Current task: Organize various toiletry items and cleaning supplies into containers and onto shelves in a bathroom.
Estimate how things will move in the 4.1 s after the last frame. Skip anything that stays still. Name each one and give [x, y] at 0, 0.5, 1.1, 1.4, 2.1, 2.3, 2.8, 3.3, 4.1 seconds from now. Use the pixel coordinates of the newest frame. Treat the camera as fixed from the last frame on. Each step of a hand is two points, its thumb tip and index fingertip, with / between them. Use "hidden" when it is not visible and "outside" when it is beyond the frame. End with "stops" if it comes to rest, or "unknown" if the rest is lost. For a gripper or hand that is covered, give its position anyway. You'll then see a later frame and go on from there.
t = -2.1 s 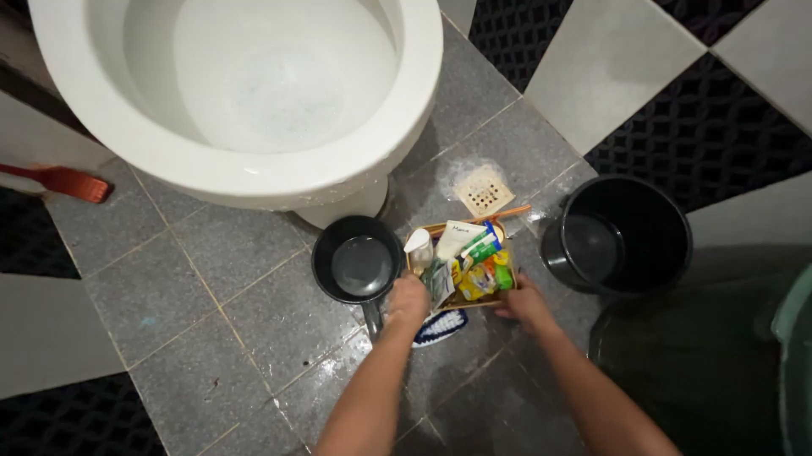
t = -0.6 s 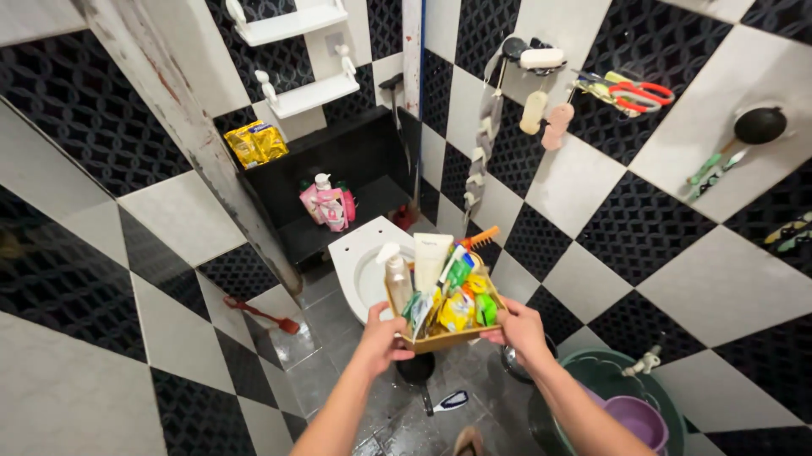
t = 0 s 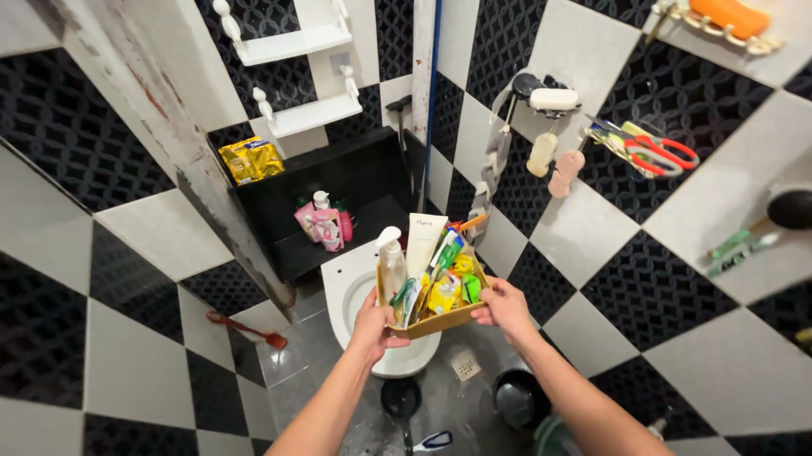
yellow basket of toiletries: [431, 285] [428, 242] [394, 216] [400, 229] [399, 217] [399, 217] [379, 215] stops
left hand: [393, 319]/[384, 282] [395, 268]/[389, 248] [370, 240]/[374, 238] [382, 257]/[383, 255] [394, 241]/[393, 247] [397, 246]/[391, 248] [387, 269]/[386, 270] [352, 302]/[354, 301] outside
right hand: [483, 291]/[478, 280] [467, 266]/[461, 255] [418, 250]/[422, 242] [419, 258]/[425, 252] [404, 252]/[407, 253] [402, 243]/[407, 241] [409, 262]/[412, 265] [463, 325]/[455, 319] outside

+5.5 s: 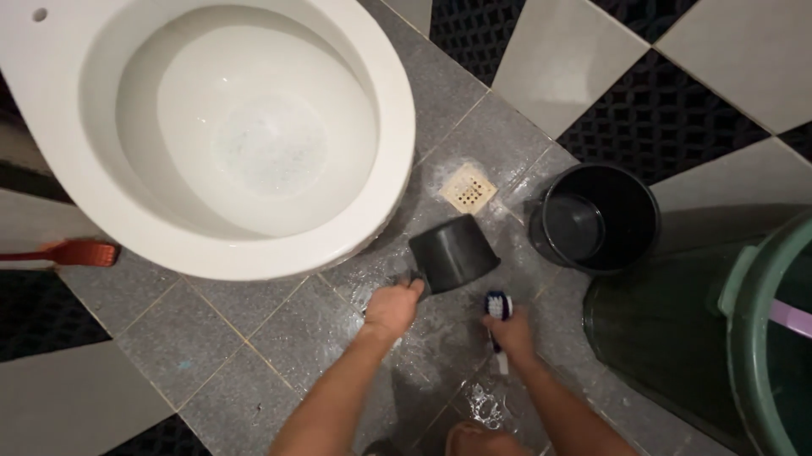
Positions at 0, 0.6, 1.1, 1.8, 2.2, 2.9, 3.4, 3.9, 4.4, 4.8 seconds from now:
black water dipper: [453, 253] [324, 322] outside hidden hidden hidden outside outside outside outside
blue and white scrub brush: [499, 317] [502, 308] [577, 312] hidden hidden outside outside outside outside outside
left hand: [409, 298]/[414, 290] [323, 398]/[308, 374] outside unknown
right hand: [486, 317]/[499, 314] [508, 287]/[485, 295] [655, 453]/[565, 260] unknown

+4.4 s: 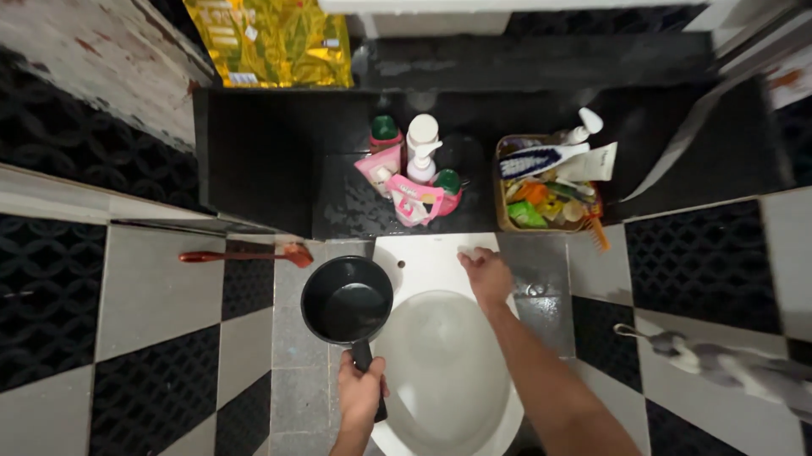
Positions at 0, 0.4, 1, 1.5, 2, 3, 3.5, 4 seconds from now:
black water dipper: [346, 300] [343, 315] [342, 381] outside outside outside outside outside
left hand: [380, 359]/[370, 358] [375, 374]/[365, 371] outside/[350, 448] outside outside outside outside outside
right hand: [459, 256]/[473, 263] [460, 243]/[465, 245] [612, 441]/[603, 433] outside outside outside outside outside

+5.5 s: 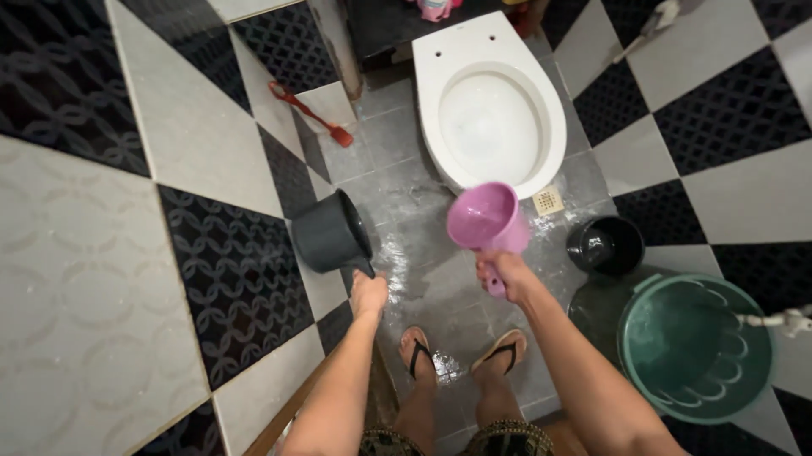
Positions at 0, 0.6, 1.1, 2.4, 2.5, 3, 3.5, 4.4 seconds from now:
black water dipper: [331, 233] [354, 235] [504, 253] [759, 255] [784, 258] outside outside [631, 144]
pink water dipper: [488, 219] [460, 206] [677, 312] outside outside outside outside outside
left hand: [382, 273]/[357, 268] [398, 285]/[377, 276] [515, 318]/[508, 311] [771, 324]/[751, 314] [797, 331]/[777, 319] outside outside [646, 232]/[633, 222]
right hand: [478, 256]/[481, 259] [446, 276]/[465, 243] [608, 340]/[609, 343] outside outside outside outside [789, 276]/[797, 294]

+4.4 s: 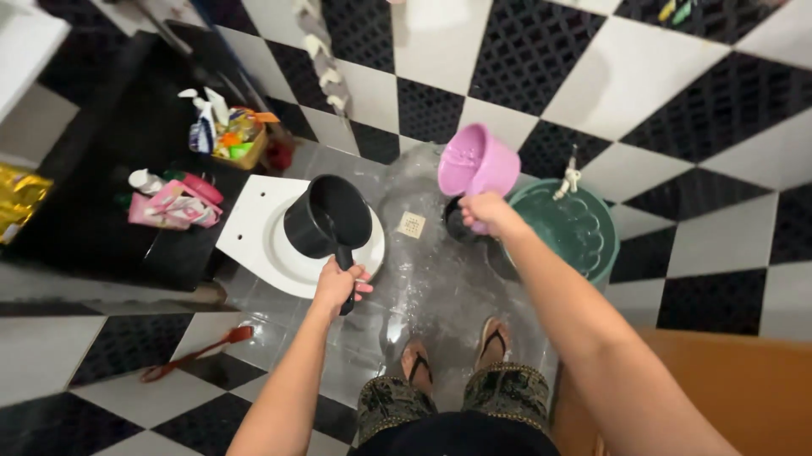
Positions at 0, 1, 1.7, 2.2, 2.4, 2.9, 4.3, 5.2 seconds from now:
black water dipper: [329, 217] [231, 357] [290, 332] [424, 250] [444, 202] [377, 264] stops
pink water dipper: [478, 163] [427, 154] [486, 251] [514, 261] [529, 260] [534, 249] [422, 245] [320, 298]
left hand: [361, 265]/[355, 263] [296, 365]/[292, 365] [299, 384]/[290, 377] [431, 271]/[425, 283] [455, 237]/[443, 240] [444, 277]/[444, 283] [409, 268]/[417, 263] [309, 321]/[315, 313]
right hand: [460, 202]/[466, 209] [434, 218]/[439, 204] [486, 276]/[498, 282] [515, 291]/[517, 293] [525, 291]/[530, 291] [541, 274]/[550, 273] [424, 297]/[424, 287] [352, 336]/[355, 331]

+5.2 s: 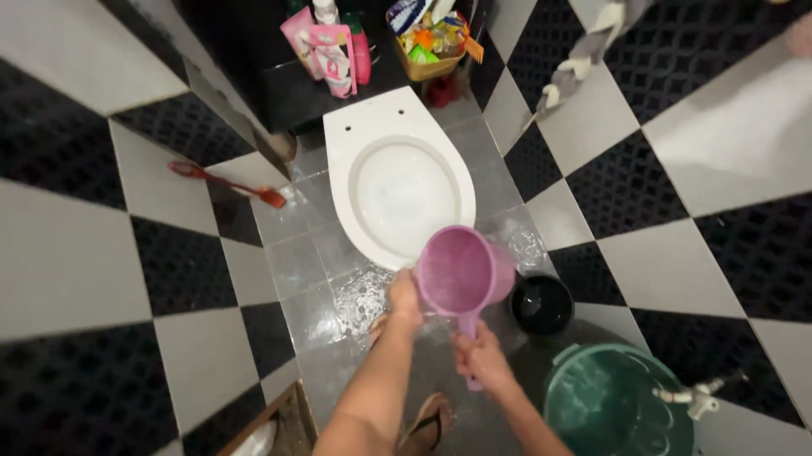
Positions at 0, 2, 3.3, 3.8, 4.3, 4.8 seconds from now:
pink water dipper: [463, 271] [638, 365] [638, 365] hidden hidden hidden
left hand: [406, 269]/[416, 268] [411, 205]/[407, 196] [271, 445]/[251, 417] outside outside outside
right hand: [454, 335]/[457, 331] [606, 343]/[607, 361] [329, 293]/[333, 254] [230, 375]/[217, 338] [187, 427]/[185, 401] outside

